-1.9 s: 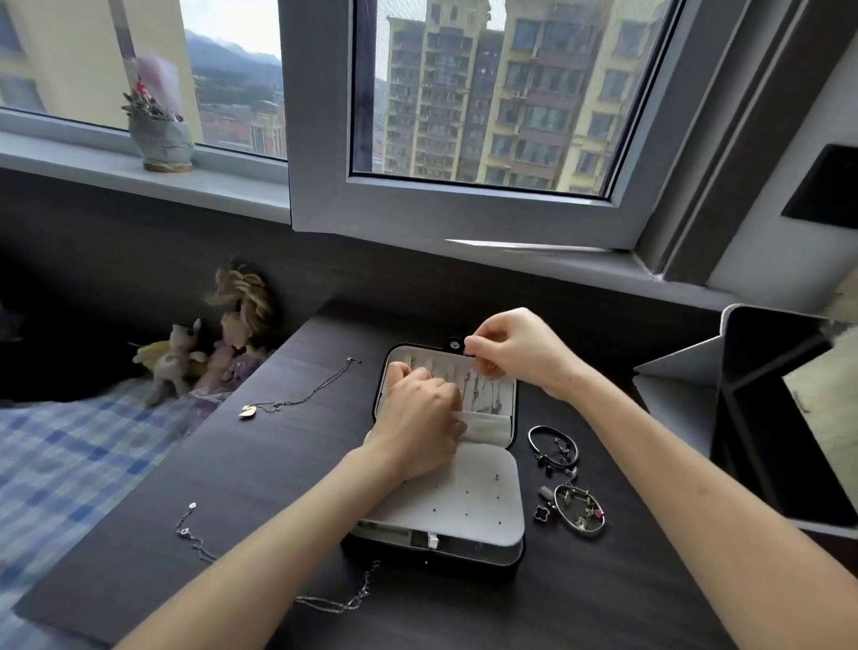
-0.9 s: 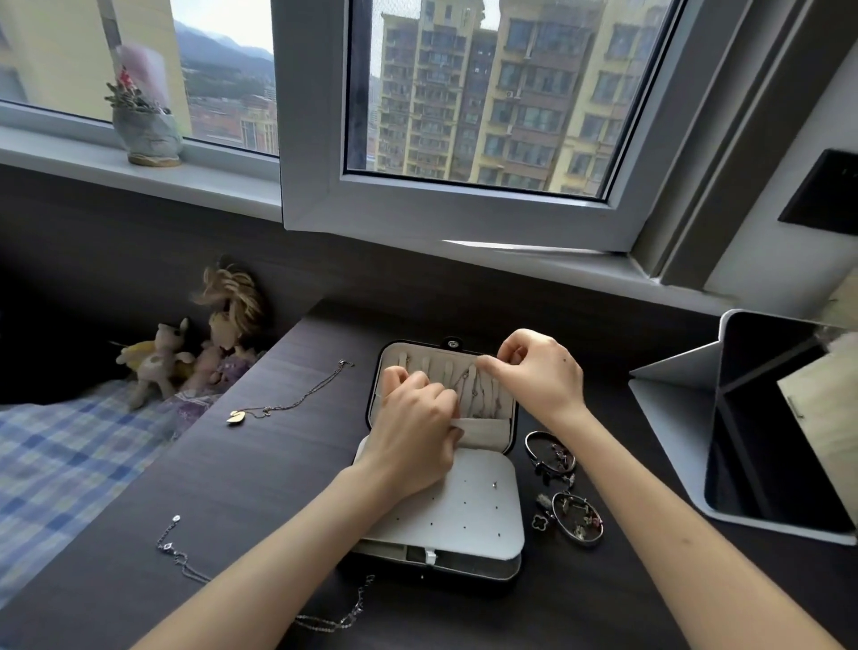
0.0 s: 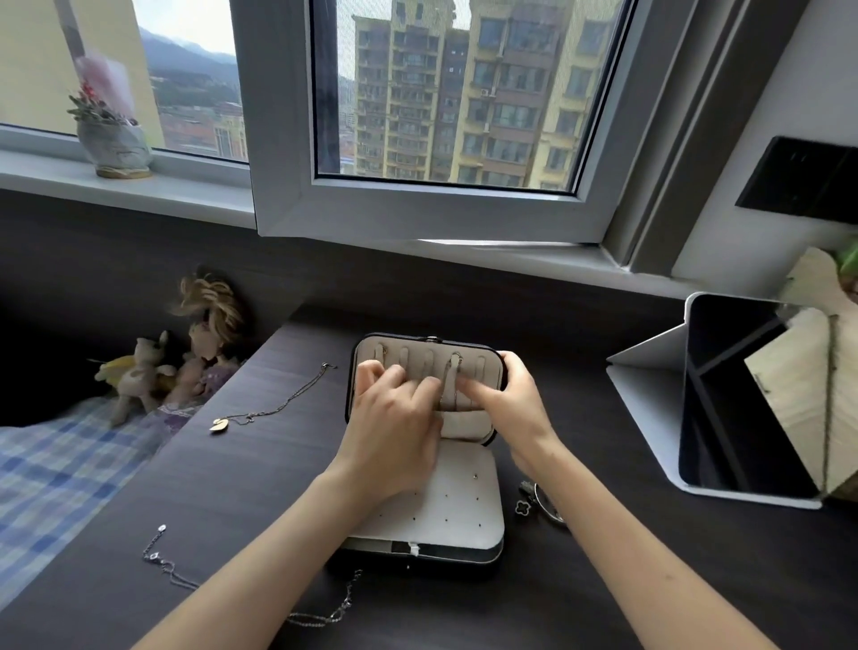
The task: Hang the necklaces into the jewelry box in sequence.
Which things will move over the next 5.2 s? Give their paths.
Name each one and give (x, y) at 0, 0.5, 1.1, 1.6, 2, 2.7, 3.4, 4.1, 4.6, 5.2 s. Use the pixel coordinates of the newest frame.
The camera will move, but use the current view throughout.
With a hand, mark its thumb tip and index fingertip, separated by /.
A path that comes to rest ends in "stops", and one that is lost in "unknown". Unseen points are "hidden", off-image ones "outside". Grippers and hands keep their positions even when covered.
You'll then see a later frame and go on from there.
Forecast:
black jewelry box with white lining: (426, 456) (426, 458) (426, 462) (418, 483) stops
thin silver necklace: (452, 381) (451, 382) (448, 405) stops
silver chain necklace: (295, 617) (295, 617) (295, 617) (295, 617) (295, 617) (238, 626) (210, 542) (180, 510) (248, 477) (293, 397)
left hand: (430, 418)/(429, 410) (440, 412)/(428, 408) (442, 411)/(425, 430) (401, 386)/(404, 394) (180, 502)/(173, 514) (188, 530)/(179, 536) (219, 443)/(236, 456) (270, 436)/(282, 403) (279, 383)/(283, 377) (334, 248)/(336, 245)
right hand: (451, 374)/(468, 358) (449, 372)/(467, 358) (451, 380)/(465, 375) (466, 378)/(475, 371) (292, 487)/(298, 490) (205, 538)/(212, 527) (196, 463)/(204, 473) (232, 401)/(237, 400) (254, 378)/(278, 377) (318, 292)/(327, 280)

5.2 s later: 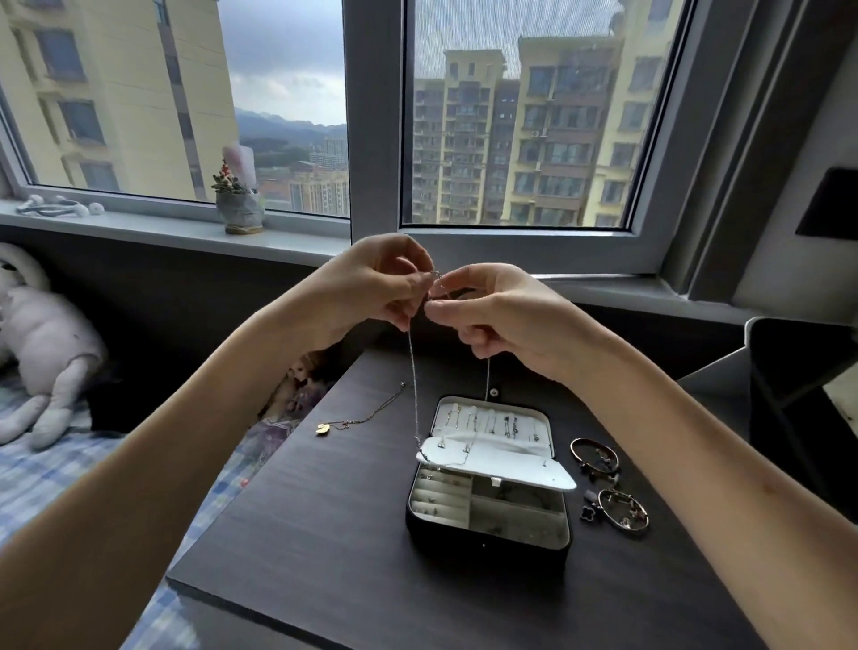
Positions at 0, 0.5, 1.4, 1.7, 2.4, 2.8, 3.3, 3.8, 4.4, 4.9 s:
black jewelry box with white lining: (491, 480) (491, 480) (491, 480) (489, 484) (491, 468) (492, 458) stops
silver chain necklace: (416, 382) (435, 351) (535, 355) (519, 346) (506, 346) (510, 338) (500, 338) (492, 383) (506, 382) (495, 403)
left hand: (433, 282)/(435, 280) (453, 261)/(456, 253) (479, 374)/(484, 377) (466, 406)/(458, 415) (473, 395)/(470, 425) stops
right hand: (424, 313)/(429, 305) (477, 310)/(468, 293) (504, 267)/(504, 298) (511, 274)/(509, 306) (496, 263)/(494, 291) (498, 240)/(495, 270) (489, 251)/(486, 279) (480, 321)/(479, 344) (511, 318)/(503, 331) (491, 374)/(493, 385)

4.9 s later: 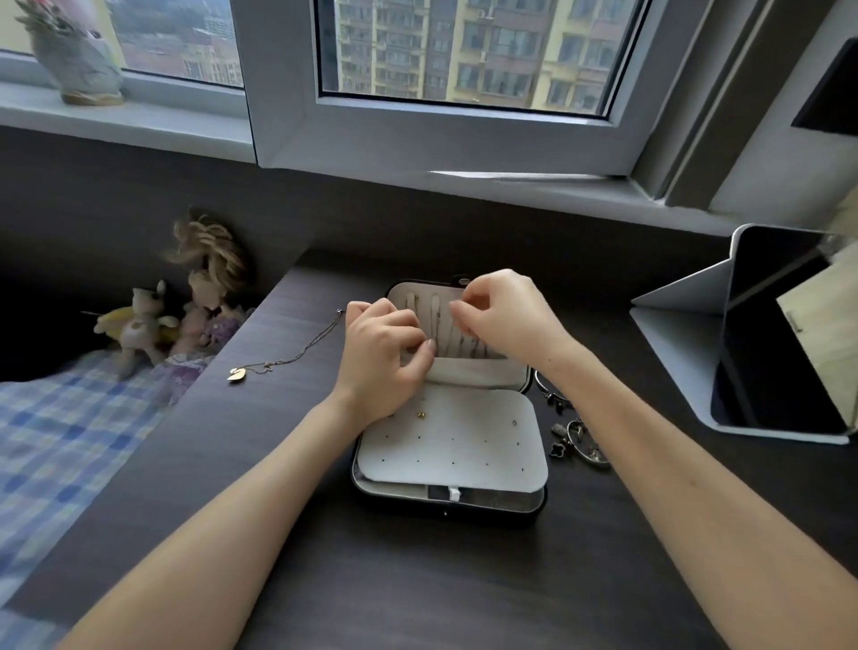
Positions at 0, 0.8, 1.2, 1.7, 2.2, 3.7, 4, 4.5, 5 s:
black jewelry box with white lining: (450, 409) (449, 407) (452, 406) (452, 408) (457, 428) stops
silver chain necklace: (456, 335) (456, 328) (457, 330) (453, 333) hidden (472, 359) stops
gold pendant necklace: (288, 359) (288, 359) (288, 359) (288, 359) (288, 359) (468, 230) (533, 207) (465, 291) (529, 279)
left hand: (430, 333)/(421, 360) (428, 335)/(419, 360) (428, 336)/(418, 362) (431, 340)/(424, 362) (364, 323)/(372, 330) (434, 186)/(432, 196) (443, 212)/(430, 222) (509, 198)/(438, 230) (554, 106)/(482, 157)
right hand: (452, 300)/(453, 312) (455, 278)/(492, 277) (454, 306)/(474, 282) (444, 308)/(477, 281) (409, 338)/(425, 326) (448, 243)/(432, 248) (501, 201)/(484, 209) (480, 229)/(462, 232) (501, 150)/(492, 148)

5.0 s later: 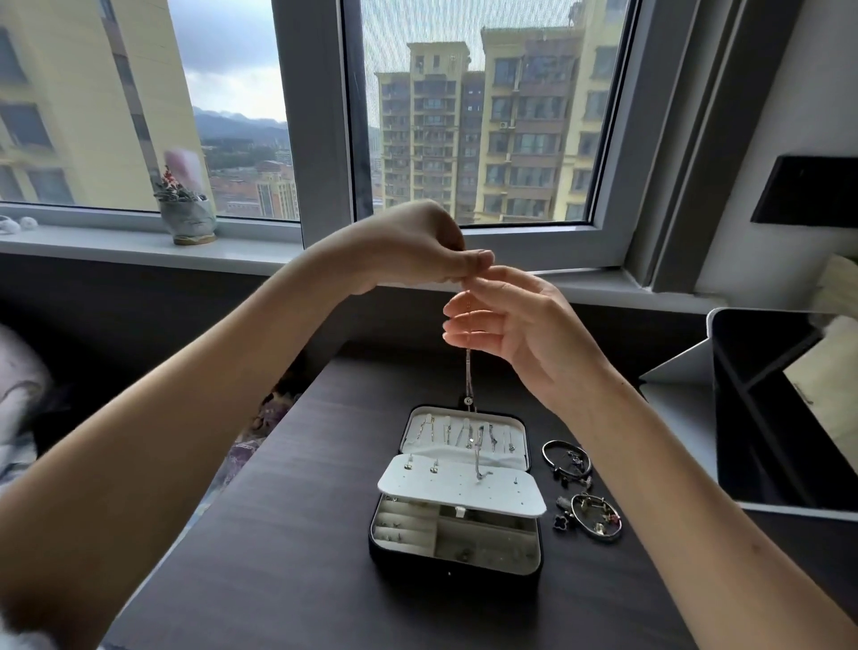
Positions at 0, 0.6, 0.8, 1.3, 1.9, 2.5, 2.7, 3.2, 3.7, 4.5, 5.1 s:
gold pendant necklace: (469, 375) (485, 377) (461, 369) (490, 330) (456, 351) (459, 374) (442, 357) (460, 357) (466, 351) (451, 367) (456, 372)
left hand: (500, 252)/(456, 285) (512, 262)/(456, 295) (507, 266)/(457, 299) (411, 189)/(396, 226) (393, 250)/(385, 283) (400, 355)/(402, 379) (414, 374)/(422, 405) (422, 416)/(434, 423) (428, 439)/(431, 440) (403, 444)/(432, 444) (399, 443)/(430, 446)
right hand: (464, 284)/(456, 285) (481, 281)/(471, 289) (495, 287)/(495, 301) (509, 381)/(517, 372) (533, 373)/(528, 375) (505, 301)/(488, 287) (457, 276)/(437, 275) (449, 256)/(435, 267) (451, 252)/(436, 263) (446, 298)/(432, 311) (444, 290)/(431, 305)

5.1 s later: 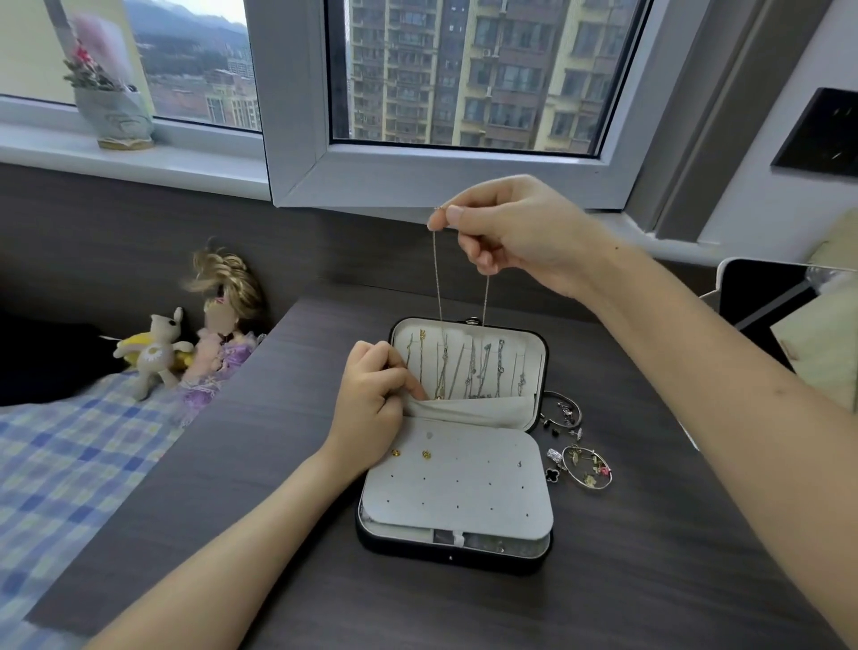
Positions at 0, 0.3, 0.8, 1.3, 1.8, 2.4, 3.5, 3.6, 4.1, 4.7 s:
black jewelry box with white lining: (459, 450) (458, 453) (455, 453) (455, 452) (456, 449) (456, 452) (457, 450) (456, 451) (455, 461) (464, 471)
gold pendant necklace: (460, 315) (445, 328) (439, 375) (439, 368) (426, 372) (439, 367) (442, 373) (442, 374) (440, 392) (440, 392)
left hand: (383, 392)/(418, 396) (383, 396)/(419, 395) (387, 396)/(422, 398) (384, 396)/(420, 396) (380, 396)/(420, 395) (381, 398)/(422, 394) (383, 397)/(422, 395) (383, 397)/(422, 396) (396, 392)/(425, 390) (392, 422)/(411, 411)
right hand: (447, 216)/(431, 233) (436, 251)/(426, 266) (442, 341)/(434, 349) (438, 320)/(437, 324) (420, 327)/(436, 341) (439, 317)/(456, 322) (435, 342)/(447, 309) (434, 348)/(447, 311) (544, 379)/(540, 376) (591, 454)/(589, 456)

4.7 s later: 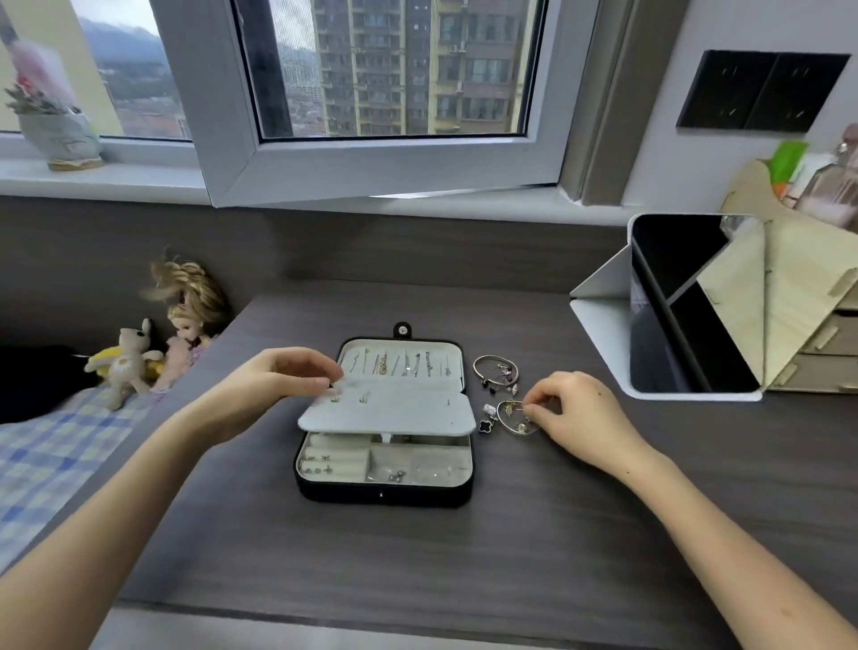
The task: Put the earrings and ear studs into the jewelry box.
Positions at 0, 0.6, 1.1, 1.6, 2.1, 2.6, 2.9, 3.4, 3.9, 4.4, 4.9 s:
silver bangle: (517, 417) (518, 416) (514, 373) (411, 431) stops
silver bangle: (496, 370) (496, 370) (496, 370) (496, 370) (493, 368) (480, 352) (415, 428) stops
left hand: (328, 390)/(348, 380) (334, 406)/(345, 387) (343, 351)/(344, 352) (343, 355)/(332, 348) (336, 362)/(338, 351) (338, 361)/(340, 348) (337, 361)/(339, 349) (336, 361)/(341, 348) (328, 372)/(339, 357) (377, 319)/(382, 311) (398, 323)/(397, 319)
right hand: (520, 403)/(519, 406) (533, 453)/(536, 444) (523, 385)/(524, 393) (423, 426)/(426, 436) (492, 373)/(490, 372) (494, 356)/(494, 367) (428, 417)/(439, 431) (507, 357)/(503, 356) (499, 375)/(500, 374) (505, 354)/(500, 363) (502, 368)/(503, 374)

